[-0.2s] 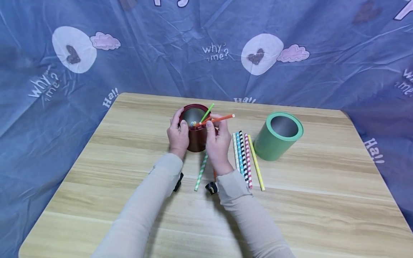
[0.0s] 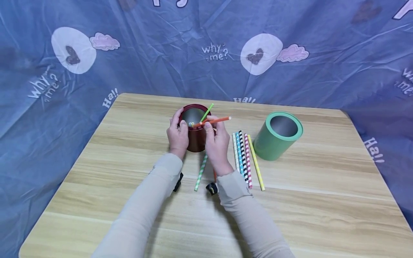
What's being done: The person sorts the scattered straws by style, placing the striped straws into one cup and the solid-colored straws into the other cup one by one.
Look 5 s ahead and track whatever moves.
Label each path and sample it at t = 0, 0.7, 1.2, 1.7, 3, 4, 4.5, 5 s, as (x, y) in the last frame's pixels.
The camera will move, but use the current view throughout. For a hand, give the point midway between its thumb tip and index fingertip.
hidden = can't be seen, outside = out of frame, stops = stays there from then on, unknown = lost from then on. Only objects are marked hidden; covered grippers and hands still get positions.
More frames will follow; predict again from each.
orange straw: (213, 122) (204, 122) stops
orange straw: (215, 174) (215, 174) (215, 174) (215, 174) (214, 170) (218, 167) (219, 163) (225, 152)
right hand: (210, 119) (218, 126) (218, 141) (215, 151) (215, 161) (219, 162) (222, 153) (228, 139)

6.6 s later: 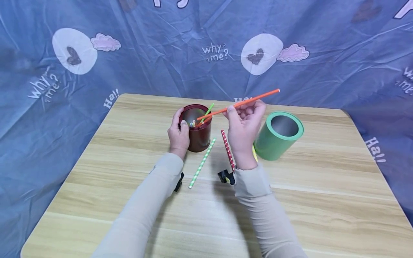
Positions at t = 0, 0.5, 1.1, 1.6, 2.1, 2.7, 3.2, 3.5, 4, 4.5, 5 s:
orange straw: (238, 105) (227, 111) (220, 112) (215, 115) (212, 119) (199, 121) (191, 123) stops
left hand: (186, 114) (186, 114) (186, 114) (186, 114) (185, 114) (186, 115) (185, 114) (178, 113) (178, 140) (195, 160) (203, 163)
right hand: (242, 102) (229, 109) (223, 111) (218, 115) (214, 118) (211, 120) (221, 119) (234, 119) (263, 111) (290, 110) (300, 118)

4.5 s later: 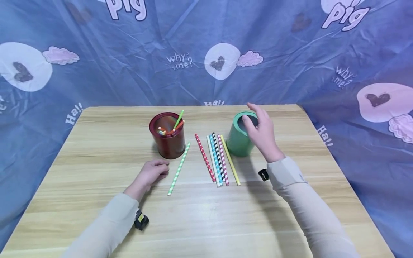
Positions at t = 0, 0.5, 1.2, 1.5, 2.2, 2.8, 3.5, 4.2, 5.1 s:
green and white striped straw: (179, 169) (179, 169) (184, 170) (190, 171) (187, 170) (186, 169) (197, 157) (211, 135) (220, 106)
left hand: (170, 166) (178, 168) (186, 167) (193, 166) (193, 165) (190, 162) (200, 151) (214, 133) (224, 103)
right hand: (251, 109) (261, 116) (263, 119) (262, 119) (263, 120) stops

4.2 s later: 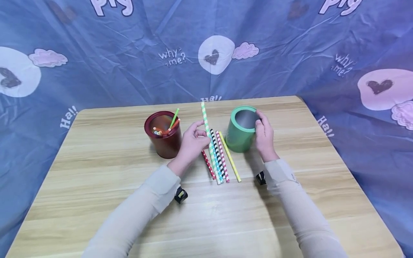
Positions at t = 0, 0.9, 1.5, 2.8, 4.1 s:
green and white striped straw: (208, 133) (215, 102) (227, 95) (240, 111) (237, 118)
left hand: (211, 130) (219, 99) (232, 92) (245, 108) (210, 131)

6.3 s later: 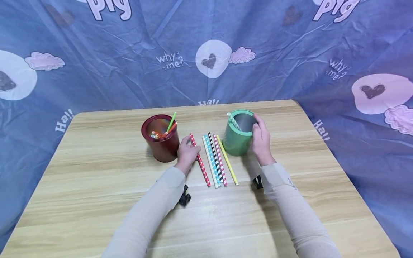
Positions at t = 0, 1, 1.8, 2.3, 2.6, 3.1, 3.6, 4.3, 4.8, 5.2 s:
red and white patterned straw: (200, 160) (212, 159) (217, 144) (215, 132) (215, 124) (212, 111) (218, 110) (228, 118) (233, 126) (236, 125)
left hand: (198, 142) (208, 141) (212, 125) (208, 116) (207, 108) (201, 98) (209, 99) (225, 109) (230, 118) (228, 126)

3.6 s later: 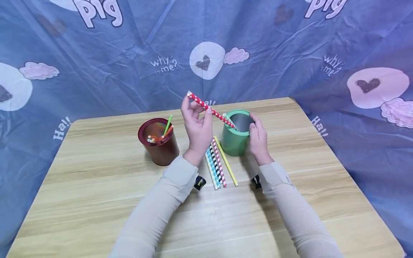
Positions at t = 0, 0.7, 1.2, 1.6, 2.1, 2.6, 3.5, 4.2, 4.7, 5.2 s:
red and white patterned straw: (212, 111) (223, 119) (229, 126) (232, 125) stops
left hand: (203, 101) (220, 110) (225, 119) (223, 126) (211, 138) (208, 148) stops

